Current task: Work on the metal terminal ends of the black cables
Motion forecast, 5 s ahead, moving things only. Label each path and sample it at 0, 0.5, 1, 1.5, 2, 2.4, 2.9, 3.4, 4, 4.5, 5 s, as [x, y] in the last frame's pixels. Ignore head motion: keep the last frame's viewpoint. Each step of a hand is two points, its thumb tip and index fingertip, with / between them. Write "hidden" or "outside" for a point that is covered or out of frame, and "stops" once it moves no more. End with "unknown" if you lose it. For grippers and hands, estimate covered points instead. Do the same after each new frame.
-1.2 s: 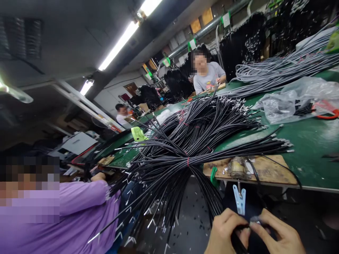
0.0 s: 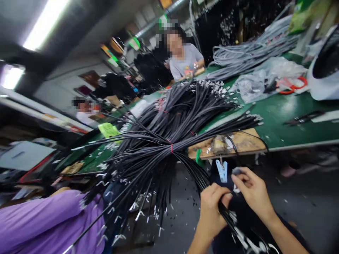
left hand: [229, 196]/[232, 197] [222, 192]/[226, 200] [221, 189]/[225, 196] [226, 205]/[226, 213] [221, 195]/[221, 198] [223, 187]/[224, 194] [225, 199]/[226, 201] [220, 206]/[224, 206] [224, 200]/[228, 200] [225, 197]/[228, 196] [223, 196]/[227, 203]
right hand: [233, 177]/[234, 176] [226, 188]/[228, 191] [232, 189]/[231, 185] [231, 204]/[233, 218] [219, 163]/[222, 176] [225, 161]/[214, 170] [238, 179]/[242, 190] [233, 205]/[235, 207] [228, 190]/[231, 198] [227, 187]/[232, 195] [232, 190]/[227, 190]

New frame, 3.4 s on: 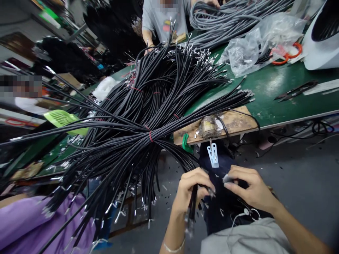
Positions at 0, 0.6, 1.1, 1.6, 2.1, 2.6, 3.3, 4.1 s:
left hand: [212, 193]/[216, 190] [216, 182]/[219, 181] [216, 179]/[219, 178] [214, 179]/[218, 184] [212, 179]/[213, 191] [219, 181]/[217, 183] [216, 178]/[217, 180] [214, 180]/[217, 179]
right hand: [225, 186]/[226, 187] [219, 173]/[222, 179] [218, 170]/[223, 177] [223, 172]/[218, 172] [216, 179]/[218, 187] [216, 149]/[217, 160] [228, 148]/[220, 156] [222, 171]/[223, 179]

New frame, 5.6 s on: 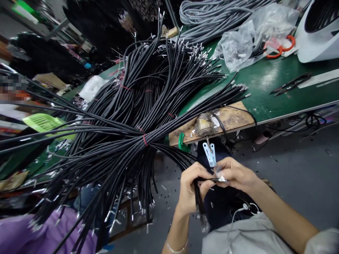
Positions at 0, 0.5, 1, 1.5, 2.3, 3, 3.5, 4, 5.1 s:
bunch of black cables: [183, 159] [182, 158] [182, 158] [185, 163] [185, 162] [186, 163] [182, 161] [177, 163] [183, 158]
left hand: [216, 182]/[214, 182] [210, 176]/[208, 178] [212, 177]/[211, 180] [222, 188]/[224, 186] [210, 178]/[213, 181] [214, 180]/[210, 192] [208, 176]/[210, 188] [216, 200]/[214, 201] [213, 176]/[212, 179]
right hand: [217, 176]/[220, 178] [209, 142]/[206, 155] [229, 147]/[221, 153] [223, 185]/[224, 186] [216, 169]/[213, 178] [214, 171]/[216, 175] [214, 175]/[210, 173] [217, 184]/[222, 199] [218, 142]/[209, 150]

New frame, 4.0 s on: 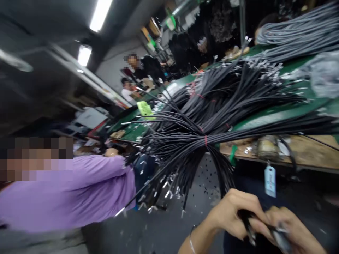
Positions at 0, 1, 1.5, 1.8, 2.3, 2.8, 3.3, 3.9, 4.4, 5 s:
bunch of black cables: [226, 173] [234, 171] [232, 173] [233, 174] [236, 175] [235, 174] [235, 174] [236, 172] [233, 173] [233, 171]
left hand: [270, 235]/[264, 235] [269, 206]/[264, 210] [276, 217]/[272, 217] [267, 213]/[271, 212] [262, 205]/[265, 218] [260, 199]/[251, 221] [263, 204]/[250, 225] [272, 216]/[270, 228] [263, 212]/[267, 215] [261, 201]/[258, 223]
right hand: [273, 219]/[272, 240] [280, 173]/[264, 176] [273, 227]/[272, 216] [278, 206]/[279, 219] [277, 206]/[271, 217] [273, 203]/[266, 206] [273, 216]/[267, 207] [281, 216]/[275, 215] [278, 212]/[285, 206] [270, 206]/[276, 202]

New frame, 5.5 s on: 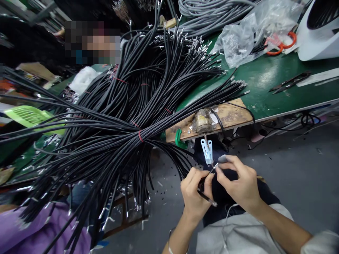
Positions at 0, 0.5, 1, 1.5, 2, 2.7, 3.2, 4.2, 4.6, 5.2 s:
left hand: [209, 174]/[212, 179] [210, 175]/[212, 179] [208, 173]/[210, 184] [197, 170]/[201, 181] [209, 183]/[208, 197] [205, 177]/[203, 186] [204, 178]/[206, 192] [208, 177]/[205, 183] [209, 168]/[207, 176] [211, 166]/[212, 173]
right hand: [219, 170]/[220, 162] [219, 164]/[220, 157] [214, 168]/[210, 168] [211, 173]/[208, 179] [214, 190]/[216, 199] [214, 160]/[218, 163] [217, 179]/[213, 178] [206, 140]/[211, 153] [210, 139]/[203, 153] [217, 174]/[221, 173]

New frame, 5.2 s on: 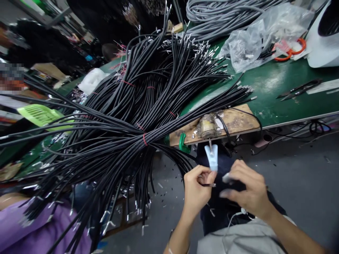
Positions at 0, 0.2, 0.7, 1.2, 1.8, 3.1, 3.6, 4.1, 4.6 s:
left hand: [214, 173]/[215, 180] [218, 179]/[218, 181] [214, 177]/[215, 183] [218, 178]/[217, 184] [219, 175]/[221, 179] [218, 190]/[212, 194] [215, 175]/[209, 184] [216, 186]/[212, 191] [189, 169]/[187, 160]
right hand: [221, 182]/[225, 181] [220, 174]/[220, 183] [221, 172]/[217, 182] [230, 165]/[228, 171] [226, 170]/[222, 176] [218, 154]/[220, 164] [205, 147]/[212, 157] [226, 149]/[224, 165] [231, 172]/[234, 182]

